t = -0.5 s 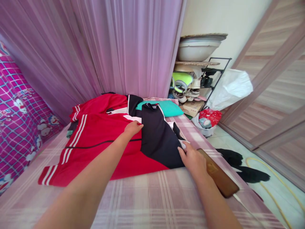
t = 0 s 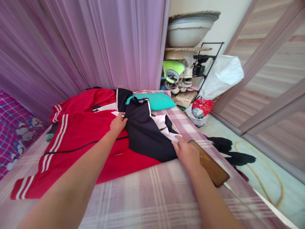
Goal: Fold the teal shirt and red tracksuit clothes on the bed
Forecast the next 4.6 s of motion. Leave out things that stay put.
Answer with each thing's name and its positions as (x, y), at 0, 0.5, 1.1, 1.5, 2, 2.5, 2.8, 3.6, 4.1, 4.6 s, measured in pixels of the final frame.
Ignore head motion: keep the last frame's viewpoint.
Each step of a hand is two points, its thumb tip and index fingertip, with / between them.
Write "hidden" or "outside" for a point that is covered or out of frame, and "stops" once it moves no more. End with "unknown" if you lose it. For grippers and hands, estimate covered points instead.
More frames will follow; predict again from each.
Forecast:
left hand: (127, 118)/(125, 114) (133, 166)/(136, 155) (134, 167)/(136, 153) (134, 168)/(137, 153) (102, 175)/(106, 161) (86, 176)/(87, 162) (86, 175)/(89, 164) (123, 171)/(125, 159) (122, 144)/(125, 138) (132, 113)/(136, 109)
right hand: (173, 142)/(176, 137) (162, 144)/(160, 138) (149, 146)/(148, 138) (153, 141)/(153, 132) (148, 153)/(149, 143) (139, 159)/(139, 146) (135, 166)/(134, 153) (135, 162)/(135, 152) (163, 144)/(160, 143) (162, 144)/(159, 145)

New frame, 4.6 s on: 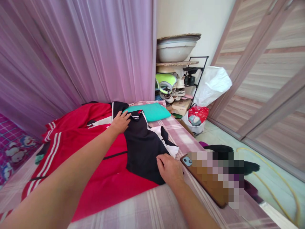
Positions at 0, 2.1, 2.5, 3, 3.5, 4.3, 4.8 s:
red, black and white track jacket: (104, 162) (112, 162) (110, 164) (107, 162) (106, 163) (109, 164) (107, 162)
left hand: (128, 126)/(131, 122) (40, 185)/(39, 185) (51, 188)/(55, 175) (82, 186)/(80, 172) (82, 184)/(82, 170) (71, 196)/(75, 182) (71, 197)/(74, 182)
right hand: (159, 158)/(157, 160) (174, 169)/(168, 169) (171, 163)/(166, 162) (100, 173)/(105, 158) (149, 168)/(147, 157) (147, 165)/(146, 155) (126, 164)/(128, 152)

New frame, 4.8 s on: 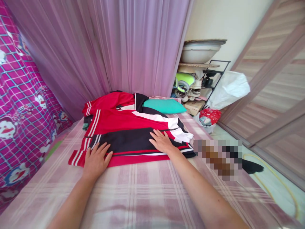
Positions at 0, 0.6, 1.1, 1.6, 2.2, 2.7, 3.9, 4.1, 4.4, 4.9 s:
red, black and white track jacket: (134, 135) (134, 135) (135, 137) (133, 138) (134, 136) (138, 139) (139, 140) (137, 140) stops
left hand: (111, 153)/(110, 145) (110, 152)/(110, 145) (107, 154)/(107, 147) (104, 165)/(105, 160) (97, 166)/(101, 158) (94, 167)/(98, 158) (108, 154)/(108, 147) (106, 156)/(106, 149) (105, 158)/(105, 151) (119, 142)/(120, 138)
right hand: (149, 139)/(150, 133) (161, 144)/(159, 139) (180, 144)/(177, 141) (193, 156)/(186, 150) (193, 154)/(187, 148) (189, 154)/(185, 150) (178, 159)/(175, 150) (178, 159)/(175, 151) (178, 159)/(175, 152) (169, 141)/(165, 138)

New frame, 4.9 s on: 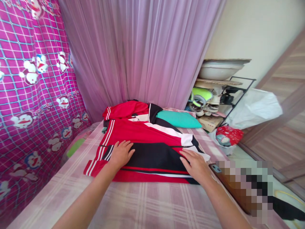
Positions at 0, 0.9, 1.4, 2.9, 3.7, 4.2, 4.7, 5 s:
right hand: (182, 157)/(178, 152) (154, 117)/(154, 119) (160, 114)/(162, 109) (159, 143)/(157, 141) (180, 131)/(181, 132) (177, 130)/(176, 128) (152, 122)/(150, 120) (150, 120)/(150, 121)

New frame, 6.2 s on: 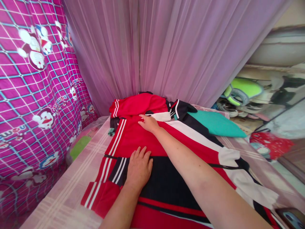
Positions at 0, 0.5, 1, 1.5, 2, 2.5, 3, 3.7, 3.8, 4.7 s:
red, black and white track jacket: (167, 164) (168, 164) (168, 163) (167, 162) (165, 161) (171, 163) (169, 164) (172, 168) (173, 169) (170, 169)
left hand: (151, 159)/(151, 152) (151, 159)/(152, 152) (151, 158)/(152, 152) (150, 159)/(151, 152) (150, 159)/(151, 152) (151, 158)/(150, 150) (152, 157)/(149, 147) (142, 188)/(140, 170) (136, 190)/(135, 172) (135, 187)/(135, 173)
right hand: (139, 123)/(139, 116) (140, 123)/(139, 116) (155, 131)/(151, 129) (163, 119)/(162, 119) (155, 127)/(152, 124) (183, 159)/(179, 148) (193, 176)/(189, 161) (196, 178)/(192, 164) (203, 183)/(198, 167) (217, 204)/(212, 185)

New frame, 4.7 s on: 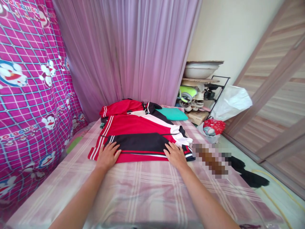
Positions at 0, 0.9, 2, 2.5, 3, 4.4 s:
left hand: (119, 150)/(120, 145) (119, 150)/(120, 145) (120, 150)/(121, 145) (120, 150)/(121, 146) (119, 150)/(121, 144) (115, 160)/(117, 153)

